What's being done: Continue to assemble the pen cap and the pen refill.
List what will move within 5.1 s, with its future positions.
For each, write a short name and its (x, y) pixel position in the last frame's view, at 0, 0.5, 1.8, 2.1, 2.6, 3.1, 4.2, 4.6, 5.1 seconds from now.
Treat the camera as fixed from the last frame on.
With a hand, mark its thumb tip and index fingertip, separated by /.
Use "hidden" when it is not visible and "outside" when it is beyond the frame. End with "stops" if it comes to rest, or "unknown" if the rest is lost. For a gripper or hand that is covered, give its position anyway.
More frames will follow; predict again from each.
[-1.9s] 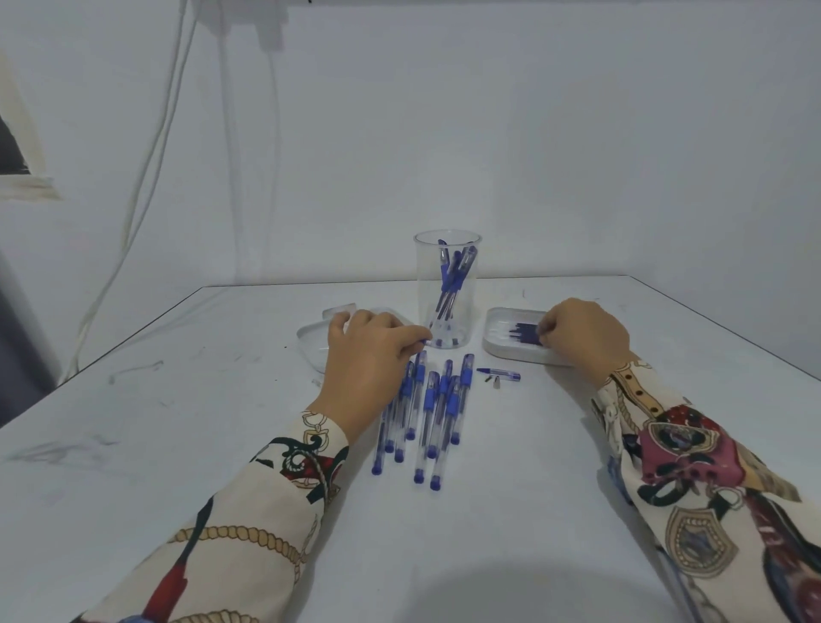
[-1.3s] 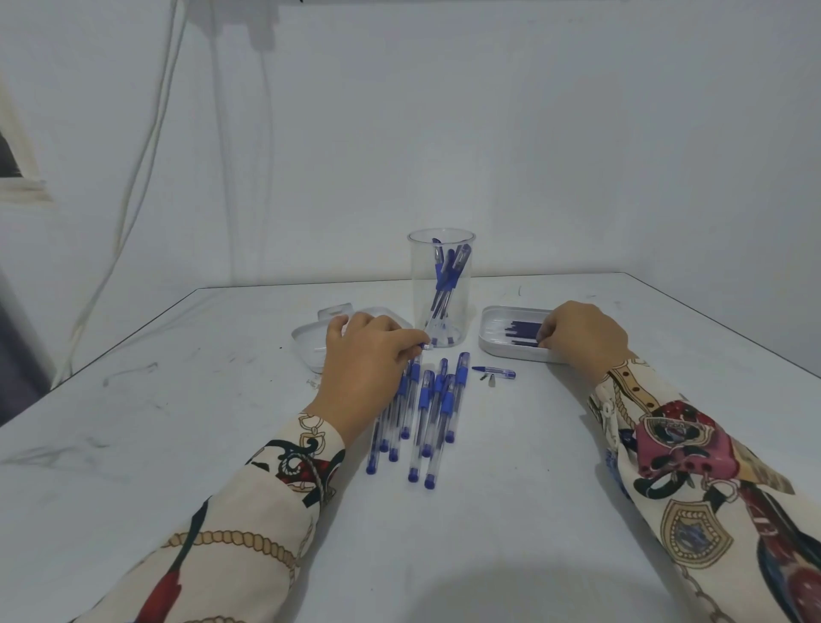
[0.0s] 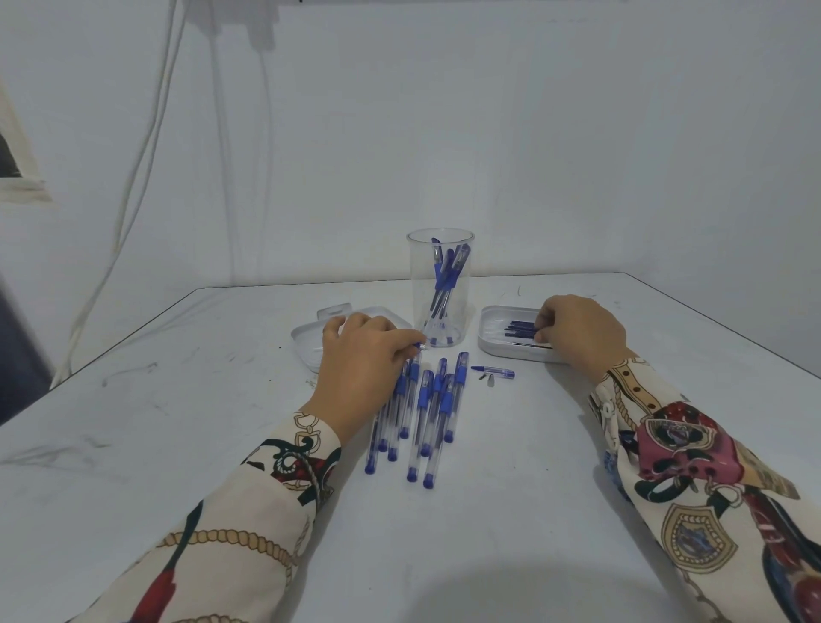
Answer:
clear pen with blue grip: (419, 346) (416, 339) (420, 338) (421, 339) (425, 343) (425, 342) (444, 346) (439, 347) (435, 343)
blue ink refill: (529, 338) (488, 329) (478, 332) (478, 334) (459, 339) (459, 340) (459, 345) (456, 346) (451, 344)
small metal pen tip cone: (490, 382) (490, 382) (490, 382) (490, 382) (490, 382) (490, 382) (490, 382) (491, 381) (474, 343)
left hand: (413, 334)/(424, 324) (407, 330)/(413, 321) (414, 329)/(420, 320) (416, 329)/(421, 319) (420, 337)/(427, 326) (423, 340)/(425, 327) (435, 347)/(441, 335) (430, 345)/(436, 334) (426, 341)/(433, 326)
right hand: (541, 333)/(540, 329) (490, 331)/(489, 328) (484, 333)/(483, 332) (485, 335)/(482, 334) (466, 337)/(461, 331) (462, 311)/(450, 314) (468, 330)/(453, 330) (486, 384)/(484, 378) (480, 341)/(476, 340)

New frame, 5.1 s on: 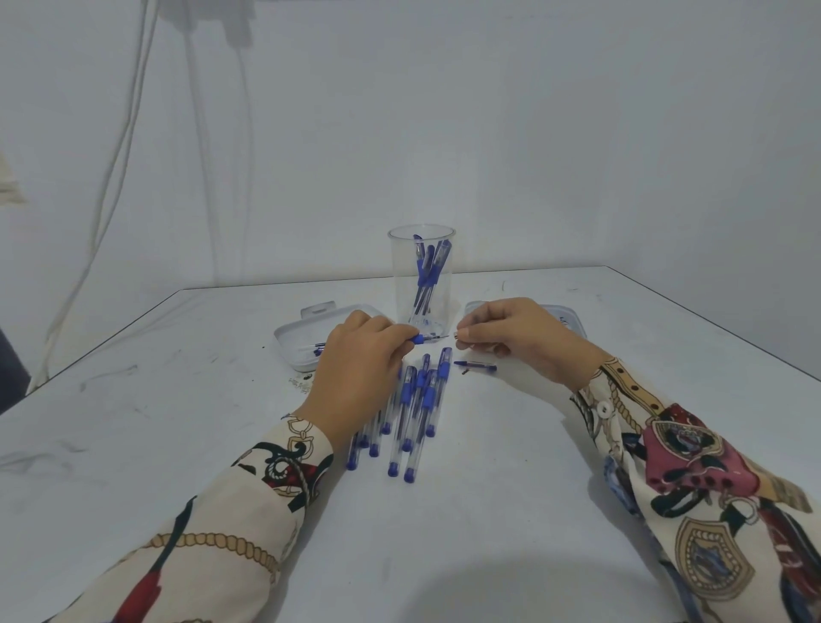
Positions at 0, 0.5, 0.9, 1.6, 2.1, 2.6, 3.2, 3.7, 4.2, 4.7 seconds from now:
small metal pen tip cone: (455, 338) (444, 339) (442, 339) (440, 340) (443, 339) (441, 341) (429, 340) (428, 344) hidden hidden
clear pen cap with blue clip: (477, 366) (477, 366) (477, 366) hidden hidden hidden (472, 365) (455, 346) (444, 343) (440, 349)
left hand: (407, 337)/(415, 322) (413, 342)/(417, 331) (415, 343)/(421, 331) (417, 346)/(422, 332) (420, 344)/(422, 334) (423, 342)/(424, 335) (406, 339)/(413, 329) (406, 340)/(413, 328) (412, 340)/(419, 327) (440, 351)/(438, 328)
right hand: (461, 336)/(458, 335) (449, 342)/(446, 336) (446, 339)/(439, 342) (440, 333)/(442, 350) (440, 322)/(445, 355) (439, 328)/(445, 355) (479, 371)/(475, 363) (465, 340)/(454, 340) (454, 338)/(445, 338) (446, 347)/(442, 343)

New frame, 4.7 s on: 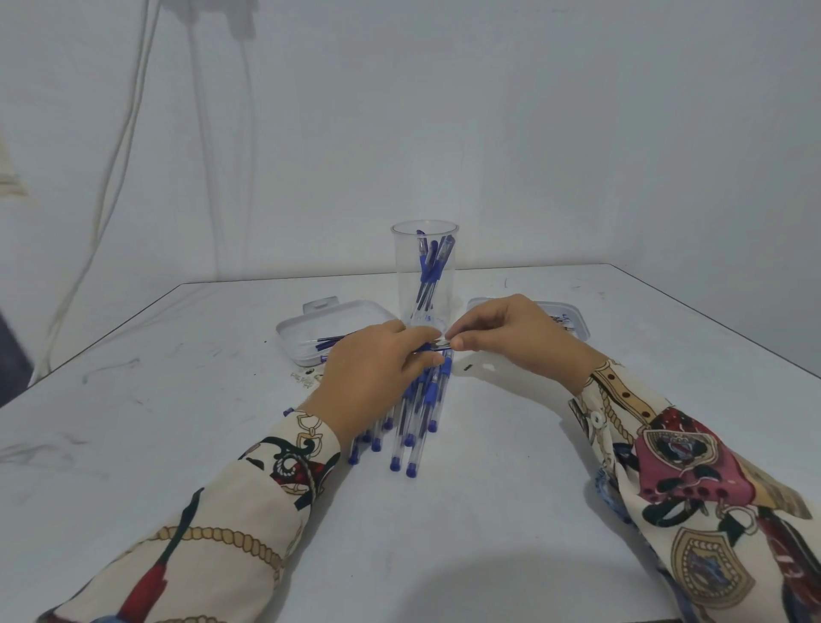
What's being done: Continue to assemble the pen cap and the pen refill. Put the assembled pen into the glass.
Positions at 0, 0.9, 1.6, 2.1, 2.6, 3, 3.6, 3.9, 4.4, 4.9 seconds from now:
clear pen with blue grip: (426, 346) (433, 345) (435, 335) (448, 240) (458, 191) (432, 243) (434, 275) (434, 275) hidden hidden
clear pen cap with blue clip: (443, 344) (443, 344) (444, 334) (501, 228) (501, 167) (445, 219) (445, 244) (445, 244) hidden hidden
left hand: (442, 347)/(440, 324) (444, 342)/(440, 340) (441, 336)/(435, 319) (399, 283)/(374, 243) (427, 255)/(397, 233) (428, 254)/(399, 235) (422, 258)/(388, 237) (411, 295)/(386, 272) (438, 362)/(434, 329) (439, 368)/(431, 339)
right hand: (449, 342)/(445, 338) (449, 347)/(443, 344) (450, 330)/(445, 330) (512, 227)/(509, 216) (515, 165)/(509, 148) (453, 207)/(451, 199) (447, 218)/(438, 214) (459, 285)/(448, 284) (460, 360)/(435, 351) (455, 362)/(441, 358)

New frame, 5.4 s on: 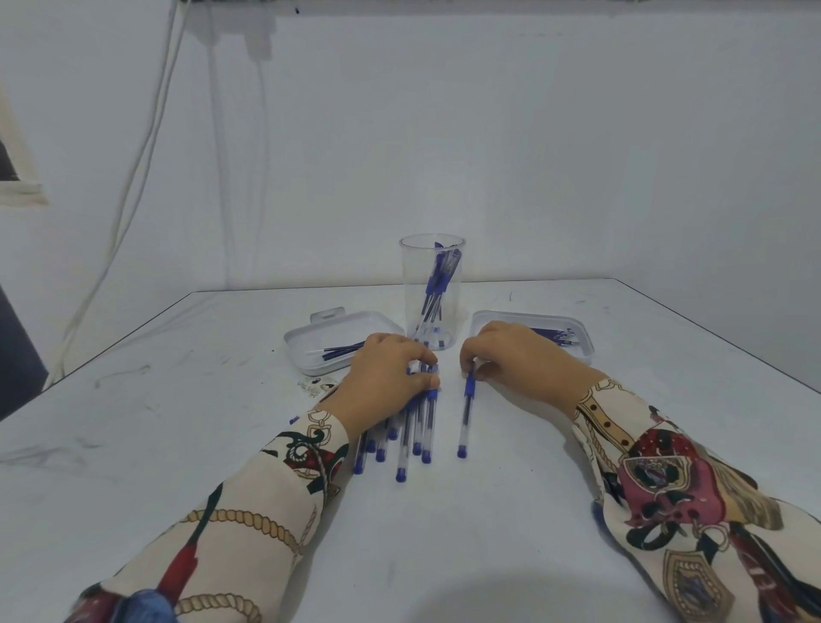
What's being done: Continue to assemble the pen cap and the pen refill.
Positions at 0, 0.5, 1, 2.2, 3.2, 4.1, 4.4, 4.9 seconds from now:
clear pen with blue grip: (467, 407) (468, 389) (443, 367) (440, 356) (442, 355) (438, 360) stops
clear pen cap with blue clip: (472, 369) (491, 349) (480, 341) (462, 354) (462, 354) (460, 357) (465, 352) (462, 376)
left hand: (440, 371)/(435, 354) (445, 340)/(435, 367) (447, 331)/(442, 363) (454, 352)/(448, 351) (451, 348)/(446, 348) (460, 362)/(434, 369) (446, 348)/(445, 342) (436, 350)/(441, 341)
right hand: (471, 372)/(462, 371) (493, 351)/(483, 353) (482, 343)/(470, 340) (455, 365)/(455, 357) (460, 363)/(458, 357) (459, 366)/(458, 357) (467, 361)/(465, 355) (471, 372)/(471, 374)

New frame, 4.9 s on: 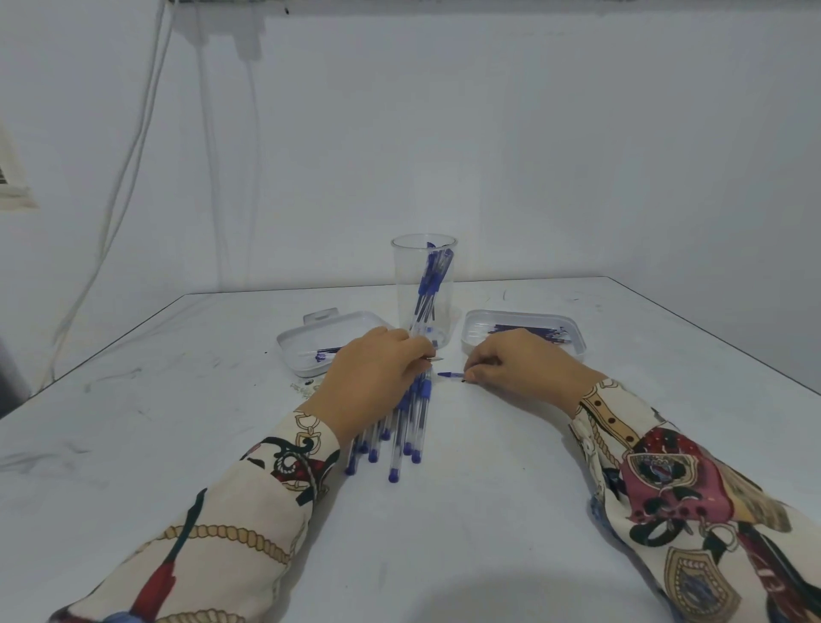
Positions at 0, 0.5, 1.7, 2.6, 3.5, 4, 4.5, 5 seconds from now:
small metal pen tip cone: (436, 358) (441, 360) (442, 359) (445, 360) (453, 355) (466, 375) (465, 383) (465, 385)
right hand: (464, 371)/(464, 374) (440, 354)/(449, 369) (442, 355)/(441, 360) (448, 366)/(448, 357) (455, 356)/(452, 353) (471, 376)/(458, 376) (465, 385)/(454, 384) (464, 337)/(449, 327)

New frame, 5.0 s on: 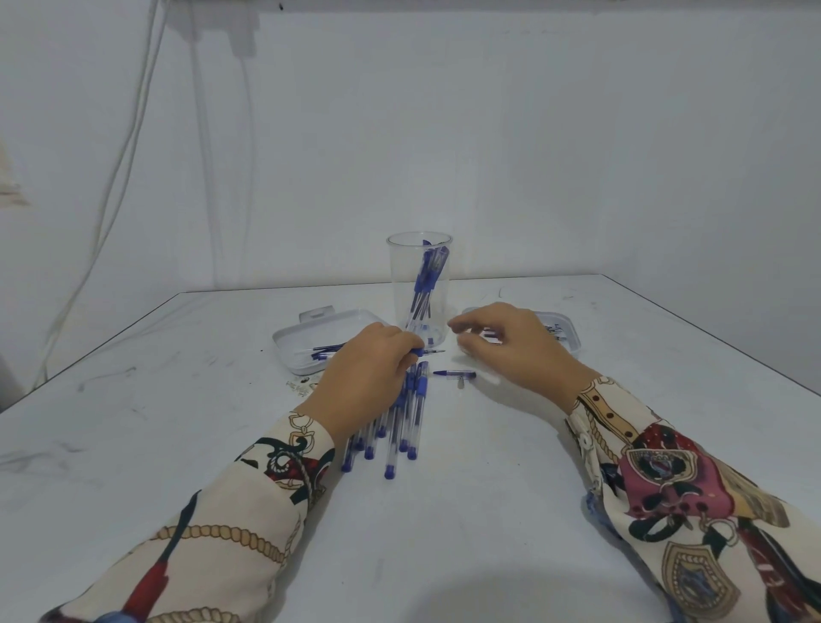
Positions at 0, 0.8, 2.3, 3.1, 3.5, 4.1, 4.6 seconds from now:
clear pen with blue grip: (417, 352) (415, 350) (285, 308) (286, 310) (303, 321) (334, 334) (342, 337)
blue ink refill: (432, 352) (436, 352) (351, 329) (342, 335) (351, 335) hidden hidden
left hand: (412, 343)/(423, 334) (413, 342)/(424, 330) (307, 310)/(322, 312) (309, 310)/(326, 310) (329, 315)/(341, 315) (364, 325)/(378, 323) (372, 331)/(387, 327)
right hand: (459, 335)/(445, 325) (445, 352)/(439, 349) (393, 311)/(375, 314) (378, 317)/(362, 318) (384, 316)/(375, 317) (509, 335)/(500, 333) (517, 340)/(503, 345)

